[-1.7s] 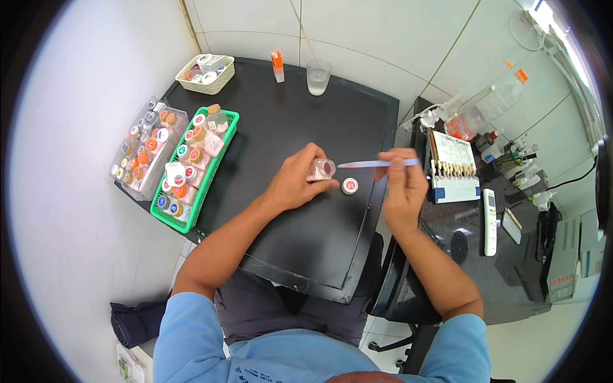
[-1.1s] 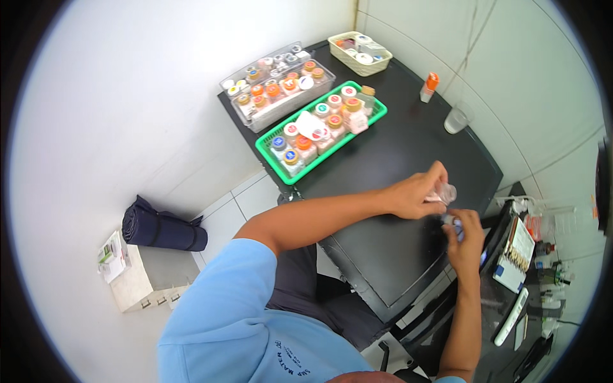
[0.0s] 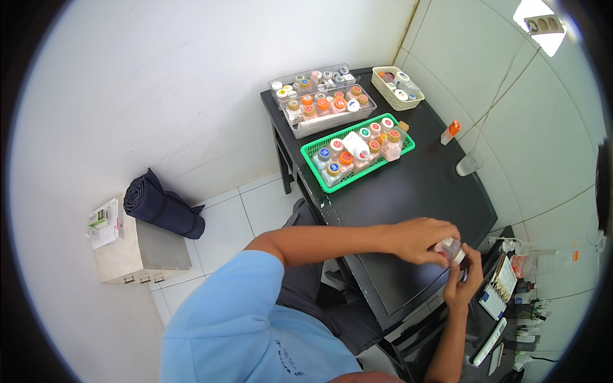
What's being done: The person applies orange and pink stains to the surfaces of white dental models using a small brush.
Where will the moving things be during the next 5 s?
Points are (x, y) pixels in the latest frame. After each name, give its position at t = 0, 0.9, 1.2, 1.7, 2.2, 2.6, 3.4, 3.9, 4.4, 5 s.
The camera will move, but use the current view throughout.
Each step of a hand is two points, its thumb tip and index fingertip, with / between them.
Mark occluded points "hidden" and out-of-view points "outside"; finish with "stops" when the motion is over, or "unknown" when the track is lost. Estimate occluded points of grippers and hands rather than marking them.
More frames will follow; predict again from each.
light blue spatula tool: hidden (408, 218) (388, 187) (394, 171) (374, 180) (375, 177) (451, 261) (458, 250) (465, 255) (479, 255)
clear jar of pink powder: (447, 249) (375, 200) (367, 175) (373, 162) (358, 168) (348, 168) stops
white jar cap with red label: (460, 256) (390, 203) (381, 174) (387, 159) (370, 168) (365, 168) (356, 168) stops
powder bottle with orange flip cap: (347, 162) (347, 162) (347, 161) (352, 164) (324, 139) (294, 147) (431, 208) (443, 228) (441, 237) (436, 224)
left hand: (442, 265)/(455, 242) (348, 167)/(340, 150) (348, 166)/(342, 151) (353, 167)/(349, 152) (316, 128)/(313, 123) (277, 123)/(289, 125) (437, 199)/(444, 201) (445, 223)/(442, 230) (435, 254)/(447, 239) (433, 242)/(446, 219)
right hand: (454, 262)/(463, 247) (389, 215)/(393, 195) (381, 184)/(384, 165) (383, 166)/(390, 151) (365, 178)/(371, 158) (352, 174)/(358, 165) (441, 248)/(445, 241) (450, 236)/(460, 223) (456, 238)/(460, 228) (478, 249)/(476, 246)

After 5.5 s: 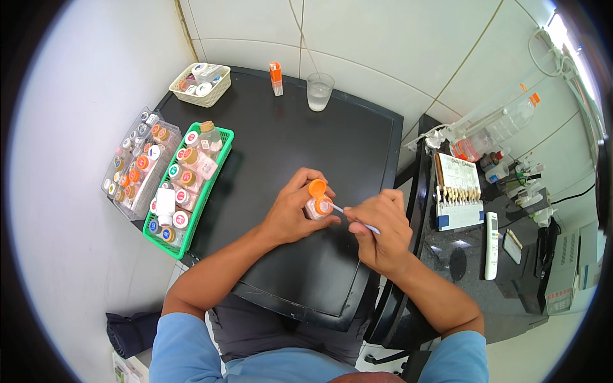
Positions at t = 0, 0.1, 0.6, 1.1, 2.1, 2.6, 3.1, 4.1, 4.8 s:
light blue spatula tool: (354, 218) (349, 220) (347, 214) (329, 190) (336, 189) (355, 198) (364, 199) (361, 203) (367, 203)
powder bottle with orange flip cap: (319, 207) (321, 209) (321, 211) (304, 195) (299, 184) (322, 191) (328, 194) stops
left hand: (337, 220)/(331, 198) (338, 223)/(334, 199) (335, 225)/(334, 195) (311, 207)/(313, 178) (305, 196)/(307, 169) (323, 205)/(325, 173) (325, 206)/(334, 175) (329, 210)/(330, 177) (331, 213)/(330, 176)
right hand: (344, 224)/(349, 214) (337, 221)/(340, 213) (335, 214)/(335, 209) (324, 196)/(325, 193) (333, 195)/(330, 190) (349, 196)/(344, 191) (357, 198)/(349, 195) (354, 204)/(351, 197) (359, 202)/(354, 196)

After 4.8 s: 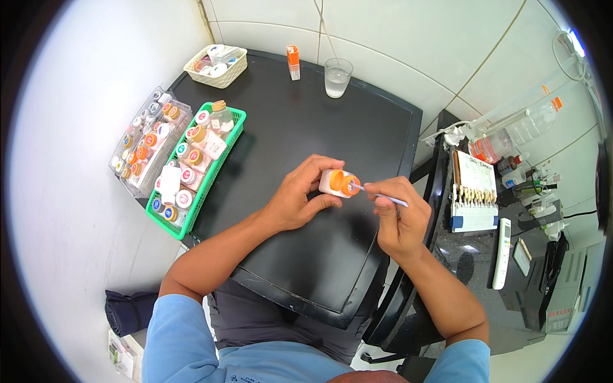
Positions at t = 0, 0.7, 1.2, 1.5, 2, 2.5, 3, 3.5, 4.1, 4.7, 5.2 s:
light blue spatula tool: (380, 194) (381, 191) (380, 192) (387, 188) (391, 186) (386, 185) (379, 187) (378, 190) (387, 189) (384, 185) (378, 191)
right hand: (372, 193)/(367, 186) (379, 187)/(369, 185) (378, 190)/(366, 185) (385, 185)/(371, 182) (402, 186)/(384, 178) (393, 182)/(376, 180) (380, 185)/(366, 183) (381, 188)/(370, 182) (391, 189)/(378, 179) (384, 184)/(369, 180) (371, 189)/(364, 184)

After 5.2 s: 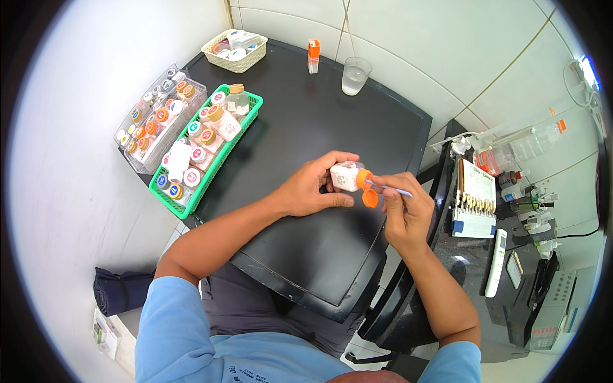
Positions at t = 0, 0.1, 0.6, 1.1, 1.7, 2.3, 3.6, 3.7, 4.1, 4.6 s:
left hand: (349, 198)/(359, 164) (350, 199)/(357, 164) (351, 199)/(358, 163) (351, 202)/(351, 165) (350, 203)/(358, 167) (348, 185)/(353, 157) (351, 195)/(361, 165) (350, 200)/(359, 165) stops
right hand: (382, 185)/(376, 180) (381, 188)/(376, 182) (388, 187)/(379, 181) (397, 185)/(385, 181) (397, 185)/(382, 182) (397, 186)/(384, 181) (396, 177)/(382, 175) (399, 181)/(386, 178) (390, 184)/(380, 180) (398, 184)/(386, 177)

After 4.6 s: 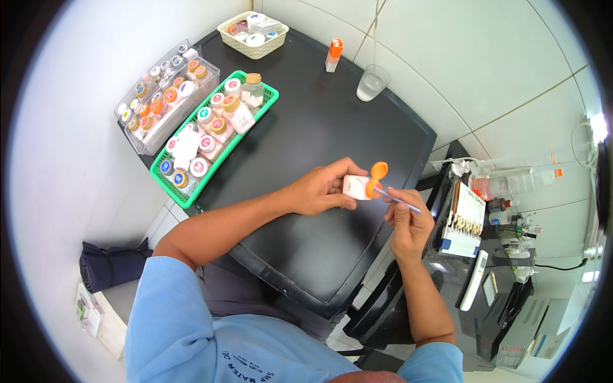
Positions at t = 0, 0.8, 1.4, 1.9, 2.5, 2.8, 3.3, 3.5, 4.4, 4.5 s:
left hand: (353, 206)/(366, 178) (354, 207)/(366, 178) (353, 190)/(365, 179) (352, 204)/(362, 178) (352, 200)/(359, 171) (353, 199)/(359, 173) (353, 198)/(360, 176) (352, 195)/(362, 170) stops
right hand: (400, 201)/(389, 192) (397, 200)/(386, 195) (398, 193)/(383, 189) (400, 190)/(385, 187) (393, 193)/(380, 189) (393, 193)/(380, 188) (395, 190)/(380, 187) stops

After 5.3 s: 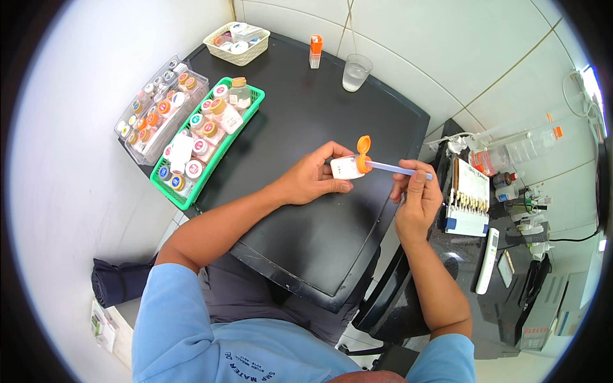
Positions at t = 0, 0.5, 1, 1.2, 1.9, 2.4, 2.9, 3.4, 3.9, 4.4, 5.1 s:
light blue spatula tool: (397, 169) (391, 173) (392, 176) (385, 177) (381, 178) (380, 178) (388, 177) (379, 183) (388, 181) (383, 182) (380, 188)
powder bottle with orange flip cap: (350, 168) (351, 169) (352, 172) (349, 171) (342, 175) (344, 172) (348, 177) (342, 179) (348, 181) (347, 181) (344, 185)
left hand: (349, 184)/(352, 158) (348, 187)/(354, 159) (348, 190)/(353, 161) (347, 191)/(351, 161) (349, 196)/(343, 162) (345, 193)/(358, 160) (350, 198)/(357, 166) (350, 203)/(353, 172) (344, 199)/(361, 169) (348, 207)/(361, 171) (348, 209)/(354, 178)
right hand: (419, 171)/(403, 164) (397, 174)/(381, 168) (400, 174)/(383, 169) (396, 174)/(379, 172) (388, 177)/(371, 175) (393, 175)/(375, 174) (394, 176)/(377, 174) (392, 178)/(373, 178) (395, 177)/(376, 178) (395, 177)/(377, 177) (387, 183)/(372, 186)

